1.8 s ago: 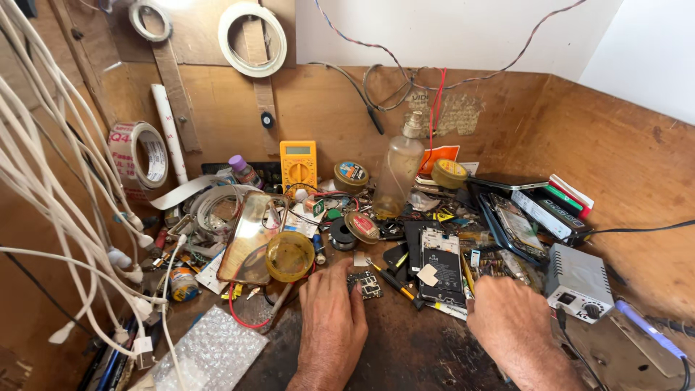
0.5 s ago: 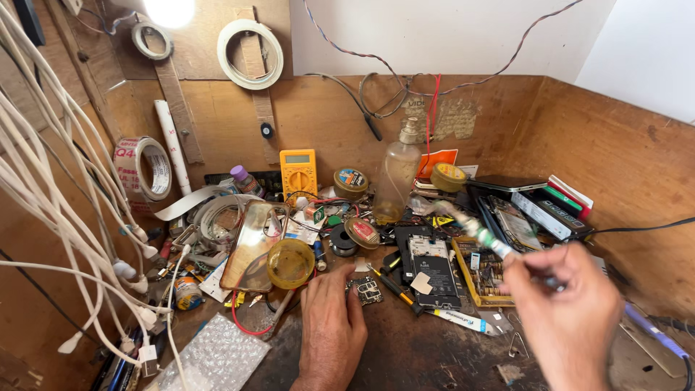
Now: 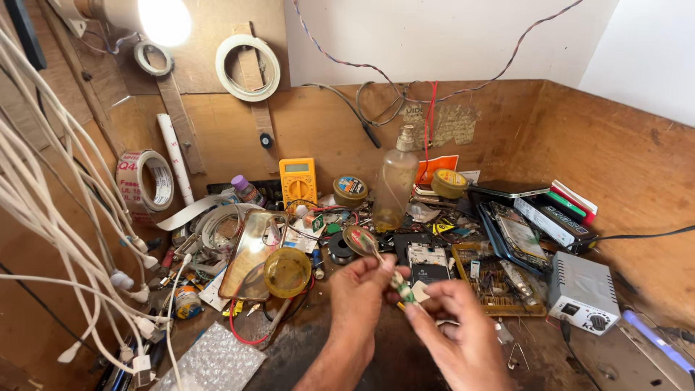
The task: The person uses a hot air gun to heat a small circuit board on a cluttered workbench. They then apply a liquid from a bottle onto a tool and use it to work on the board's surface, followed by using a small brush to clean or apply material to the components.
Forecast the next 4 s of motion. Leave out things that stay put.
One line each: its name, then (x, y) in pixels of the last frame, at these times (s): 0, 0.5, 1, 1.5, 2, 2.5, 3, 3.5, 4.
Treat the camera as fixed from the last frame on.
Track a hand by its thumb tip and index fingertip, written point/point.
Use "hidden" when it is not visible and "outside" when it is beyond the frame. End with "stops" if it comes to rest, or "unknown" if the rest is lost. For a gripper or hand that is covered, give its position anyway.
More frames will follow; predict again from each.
white and green toothbrush: (402, 288) (456, 270) (445, 283) (456, 274) (426, 239) (367, 215) (289, 231) (279, 207) (298, 197)
translucent plastic bottle: (394, 188) (394, 188) (408, 171) (347, 229) (320, 263) (308, 263) stops
white pump bottle cap: (405, 138) (405, 138) (416, 137) (347, 192) (316, 233) (303, 230) (299, 233) (295, 237) (299, 228)
left hand: (392, 259)/(398, 265) (399, 203)/(377, 185) (425, 177)/(387, 143) (385, 242)/(331, 201) (351, 274)/(304, 236) (341, 274)/(289, 236) (341, 277)/(277, 239) stops
right hand: (414, 310)/(422, 296) (449, 280)/(453, 276) (435, 284)/(452, 277) (439, 278)/(456, 273) (397, 248)/(409, 253) (334, 229)/(353, 214) (278, 246)/(304, 220) (278, 242)/(285, 210) (283, 245)/(314, 213)

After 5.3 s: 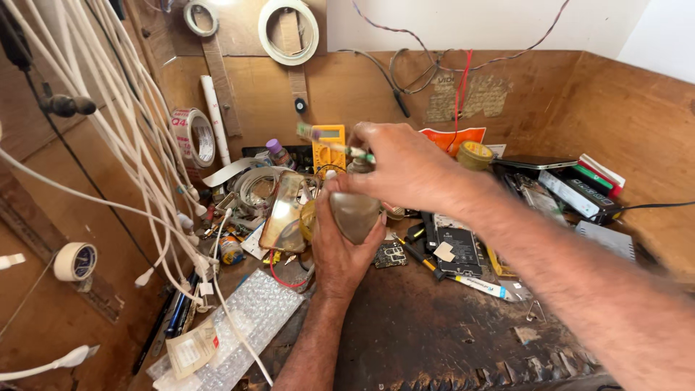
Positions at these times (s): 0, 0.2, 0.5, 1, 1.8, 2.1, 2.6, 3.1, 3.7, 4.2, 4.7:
white and green toothbrush: (356, 153) (355, 150) (359, 152) (360, 144) (504, 193) (511, 185) (451, 169) (431, 176) (426, 216) (420, 232) (423, 236)
white pump bottle cap: (358, 165) (357, 166) (358, 165) (427, 196) (506, 232) (493, 230) stops
left hand: (383, 217)/(332, 178) (383, 217)/(333, 176) (384, 218)/(334, 178) (383, 217)/(331, 179) (384, 217)/(336, 178) (384, 218)/(336, 179) (393, 219)/(340, 177) (398, 223)/(350, 179) (386, 234)/(372, 186) (366, 234)/(373, 194) (365, 230)/(378, 194)
right hand: (343, 184)/(356, 151) (334, 184)/(337, 138) (342, 184)/(345, 129) (345, 182)/(357, 136) (494, 228)/(518, 205) (493, 214)/(525, 206) (450, 181)/(439, 159) (461, 185)/(442, 168) (438, 222)/(431, 209) (438, 250)/(433, 228) (441, 254)/(436, 233)

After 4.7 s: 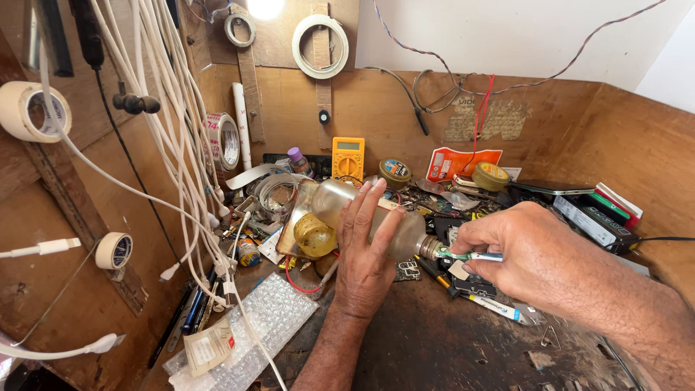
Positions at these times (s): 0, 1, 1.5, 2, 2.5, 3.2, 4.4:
white and green toothbrush: (443, 253) (473, 204) (503, 197) (502, 204) (498, 227) (510, 218) (507, 217)
translucent plastic bottle: (372, 217) (373, 219) (379, 220) (381, 217) (383, 220) (452, 156) (464, 160)
left hand: (384, 243)/(401, 209) (389, 244)/(385, 189) (397, 240)/(372, 188) (402, 239)/(364, 188) (411, 233)/(357, 190) (473, 158)/(434, 135) (475, 177)/(436, 145)
right hand: (460, 272)/(456, 251) (497, 214)/(491, 210) (528, 191)/(525, 189) (532, 198)/(518, 207) (514, 232)/(502, 233) (520, 229)/(520, 227) (517, 226)/(520, 226)

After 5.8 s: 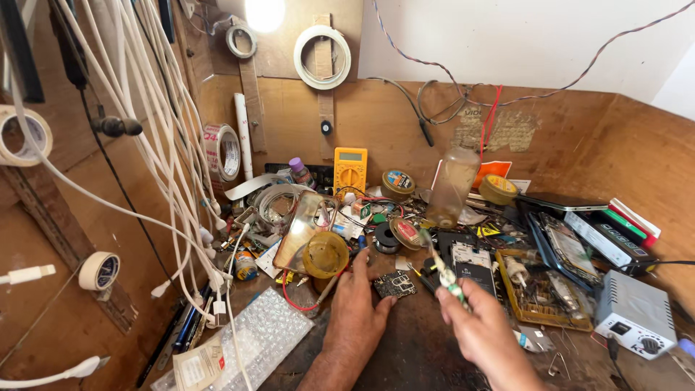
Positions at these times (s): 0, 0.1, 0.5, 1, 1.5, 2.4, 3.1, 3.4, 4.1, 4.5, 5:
white and green toothbrush: (451, 283) (439, 297) (427, 305) (413, 312) (418, 307) (418, 307) (419, 299) (410, 300) (404, 304) (409, 304) (419, 296)
right hand: (440, 289)/(436, 294) (441, 297)/(441, 306) (428, 313)/(438, 306) (421, 319)/(412, 289) (423, 316)/(416, 286) (422, 323)/(416, 292) (423, 313)/(415, 286) (417, 304)/(410, 279) (414, 307)/(406, 279) (416, 317)/(408, 290) (423, 308)/(418, 279)

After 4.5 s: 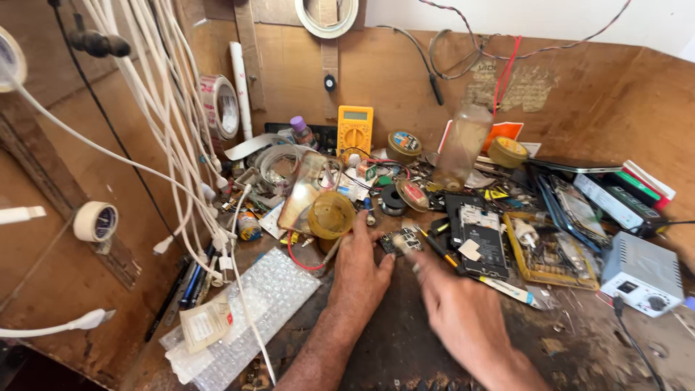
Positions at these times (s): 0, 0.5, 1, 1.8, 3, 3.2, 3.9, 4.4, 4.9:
white and green toothbrush: (417, 269) (427, 261) (425, 261) (431, 263) (422, 269) (429, 259) (429, 258) (420, 264) (420, 262)
right hand: (425, 283)/(416, 256) (431, 273)/(426, 245) (428, 272)/(426, 247) (436, 277)/(432, 250) (431, 278)/(422, 250) (430, 271)/(423, 245) (433, 274)/(427, 250) (425, 275)/(417, 249) (426, 274)/(419, 249)

